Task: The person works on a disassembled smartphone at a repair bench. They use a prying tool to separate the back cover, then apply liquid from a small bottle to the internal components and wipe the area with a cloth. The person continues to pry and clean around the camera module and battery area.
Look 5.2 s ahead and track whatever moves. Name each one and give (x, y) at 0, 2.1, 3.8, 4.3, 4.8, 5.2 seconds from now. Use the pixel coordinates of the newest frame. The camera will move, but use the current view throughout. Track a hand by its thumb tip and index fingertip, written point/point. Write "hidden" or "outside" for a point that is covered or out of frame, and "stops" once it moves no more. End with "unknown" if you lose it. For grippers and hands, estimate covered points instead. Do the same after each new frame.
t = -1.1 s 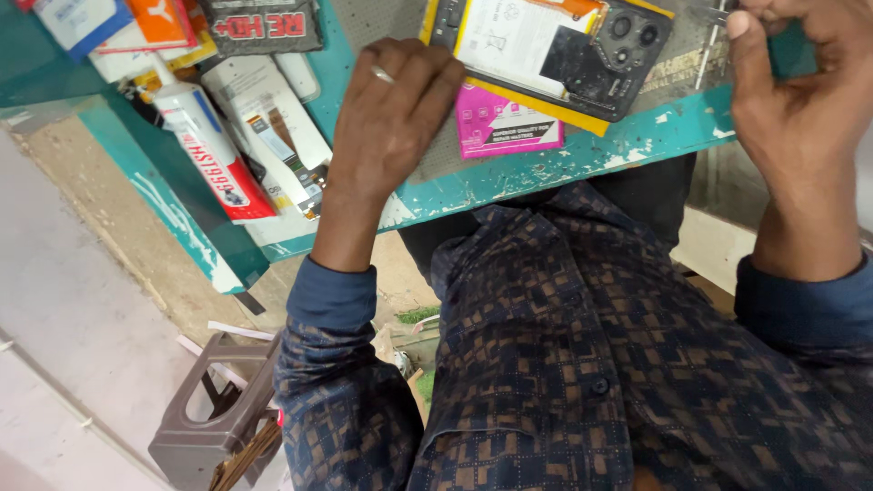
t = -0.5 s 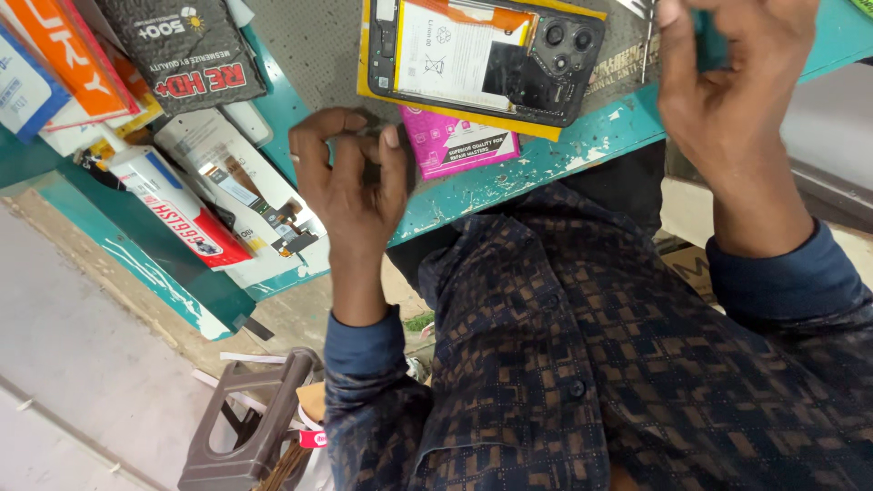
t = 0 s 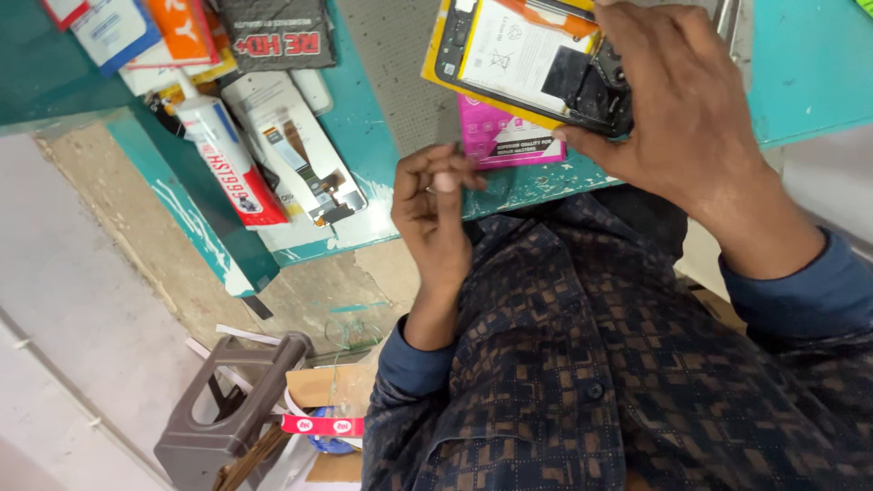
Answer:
smartphone with exposed battery: (535, 61) (587, 214) (532, 189) (528, 189) (516, 180) (509, 172)
dark bottle of cleaning liquid: hidden outside outside (595, 3) (593, 12) (591, 18)
left hand: (451, 173)/(446, 149) (585, 251)/(560, 132) (545, 229)/(507, 130) (541, 227)/(501, 130) (528, 217)/(483, 127) (523, 211)/(475, 122)
right hand: (573, 135)/(611, 19) (614, 17)/outside (653, 15)/outside unknown

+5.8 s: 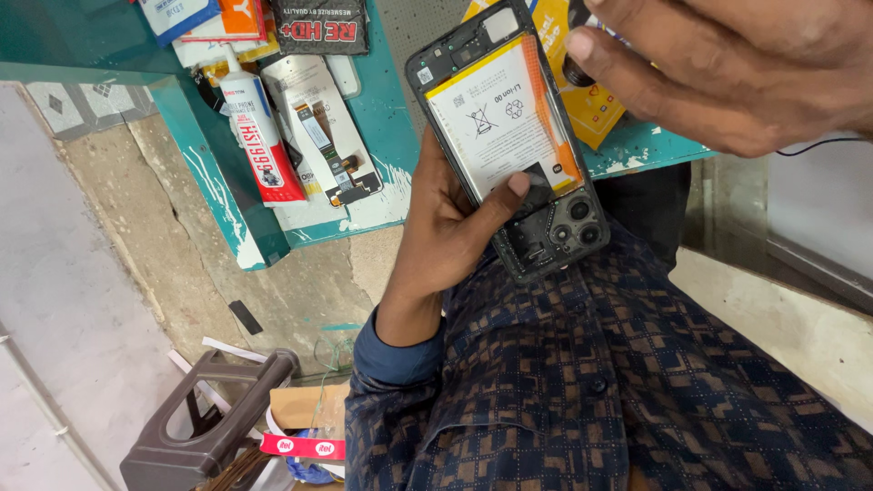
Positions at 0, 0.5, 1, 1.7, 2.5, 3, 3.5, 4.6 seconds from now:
smartphone with exposed battery: (507, 140) (493, 133) (475, 124) (457, 118) (385, 142) (391, 169) (402, 177) (385, 170)
dark bottle of cleaning liquid: (600, 34) (630, 33) (665, 45) (703, 75) (780, 29) (718, 9) (689, 12) (698, 47)
left hand: (520, 181)/(478, 101) (507, 172)/(461, 101) (491, 162)/(445, 101) (472, 153)/(423, 96) (411, 168)/(323, 78) (436, 184)/(314, 101) (455, 194)/(340, 118) (440, 185)/(316, 104)
right hand: (643, 59)/(604, 38) (630, 97)/(592, 78) (642, 112)/(600, 108) (667, 164)/(620, 158) (708, 114)/(753, 31) (751, 26)/outside (709, 47)/(661, 24) (713, 84)/(651, 86)

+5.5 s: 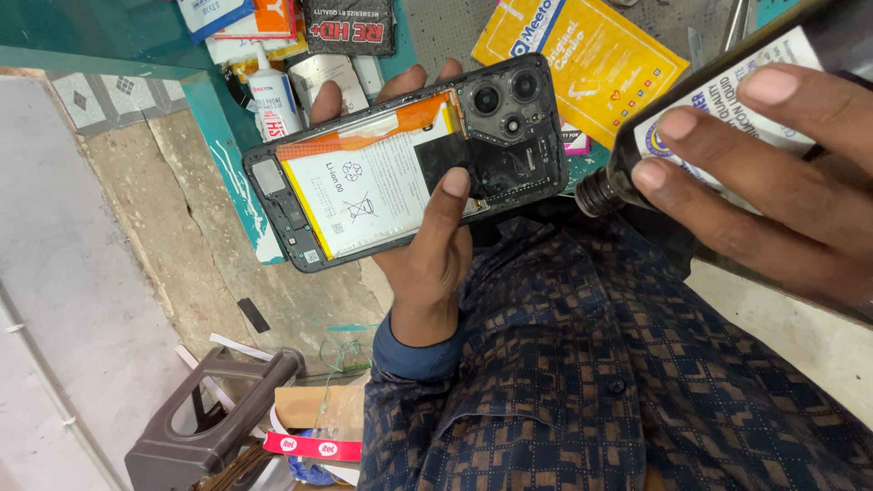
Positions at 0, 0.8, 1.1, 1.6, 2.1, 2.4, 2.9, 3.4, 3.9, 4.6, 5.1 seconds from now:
smartphone with exposed battery: hidden (407, 156) (413, 159) (438, 166) (430, 156) (406, 170) (402, 219) (442, 249) (392, 226) (373, 205) (366, 203)
dark bottle of cleaning liquid: (737, 109) (632, 31) (639, 29) stops
right hand: (746, 159)/(659, 170) (612, 94)/(662, 5) (663, 144)/(651, 123) (642, 175)/(603, 172) (715, 116)/(692, 123) (659, 100)/(622, 109) (564, 154)/(565, 148) (545, 172)/(560, 146) (584, 106)/(556, 113) (596, 123)/(618, 96) (598, 70)/(559, 48)

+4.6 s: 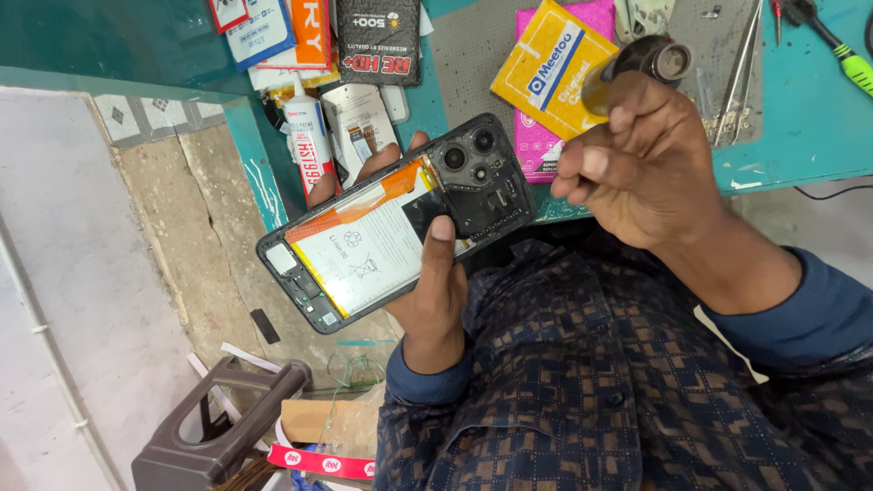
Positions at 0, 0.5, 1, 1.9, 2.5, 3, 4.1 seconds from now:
smartphone with exposed battery: (396, 222) (389, 220) (383, 212) (528, 156) (531, 186) (545, 175) (552, 174)
dark bottle of cleaning liquid: (638, 72) (638, 72) (638, 72) (631, 102) (510, 136) (522, 102) hidden
left hand: (445, 219)/(328, 183) (435, 216)/(324, 180) (361, 231)/(328, 156) (421, 115)/(565, 80) (439, 117)/(546, 115) (435, 112)/(566, 114) (437, 123)/(596, 84)
right hand: (597, 155)/(617, 132) (599, 110)/(564, 90) (590, 157)/(642, 107) (630, 138)/(610, 135) (550, 144)/(496, 188) (566, 133)/(513, 125) unknown

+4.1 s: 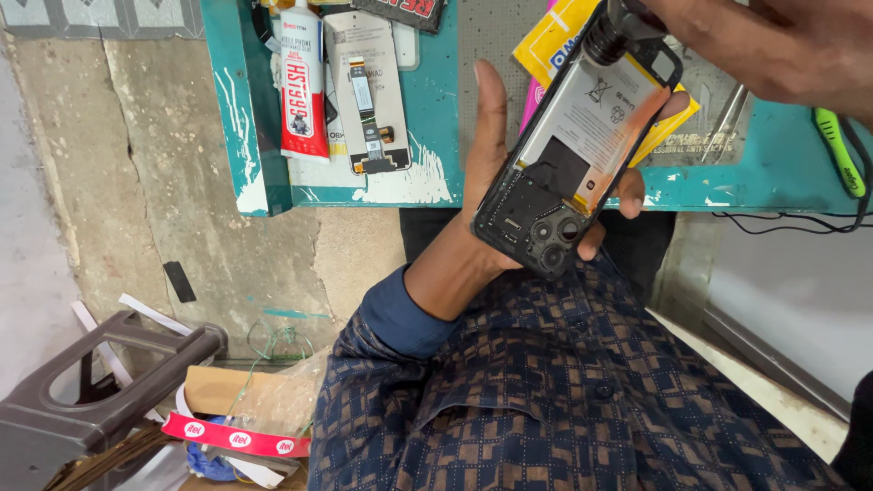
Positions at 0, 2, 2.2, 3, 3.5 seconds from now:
smartphone with exposed battery: (580, 150) (528, 162) (581, 144) (580, 168) (583, 163)
green and black toothbrush: (835, 143) hidden (783, 182) (639, 79) (632, 84)
left hand: (473, 69)/(645, 66) (434, 128)/(544, 78) (440, 108)/(585, 90) (542, 121)/(598, 111) (524, 127)/(579, 98)

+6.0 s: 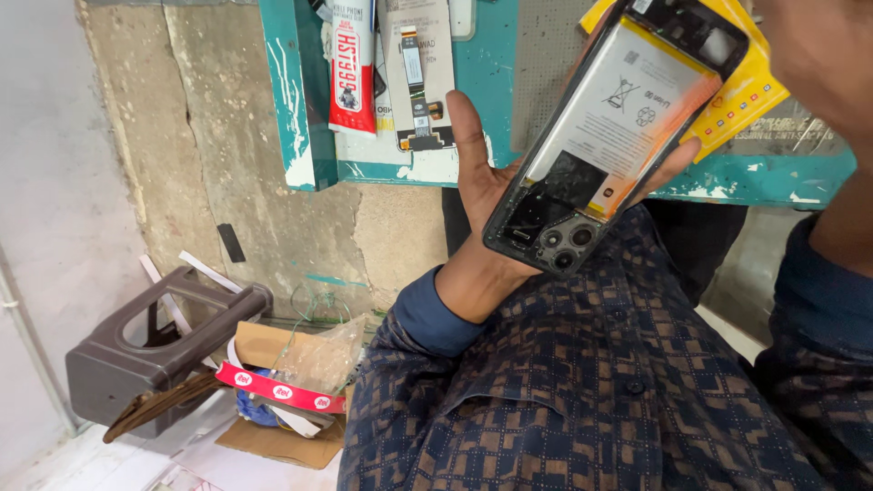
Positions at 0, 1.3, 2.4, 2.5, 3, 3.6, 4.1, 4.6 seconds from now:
green and black toothbrush: hidden (670, 156) (802, 197) (704, 168) (702, 158) (747, 150) (780, 144) (657, 93)
left hand: (441, 93)/(610, 46) (469, 118)/(611, 95) (470, 105)/(624, 78) (475, 105)/(622, 82) (492, 110)/(629, 78) (454, 87)/(632, 60) (434, 104)/(617, 71) (437, 132)/(605, 108)
right hand: (663, 109)/(702, 8) (607, 200)/(576, 169) (655, 193)/(643, 175) (628, 196)/(605, 169) (613, 178)/(591, 151) (794, 136)/(789, 107) (702, 194)/(710, 122) (561, 174)/(598, 31)

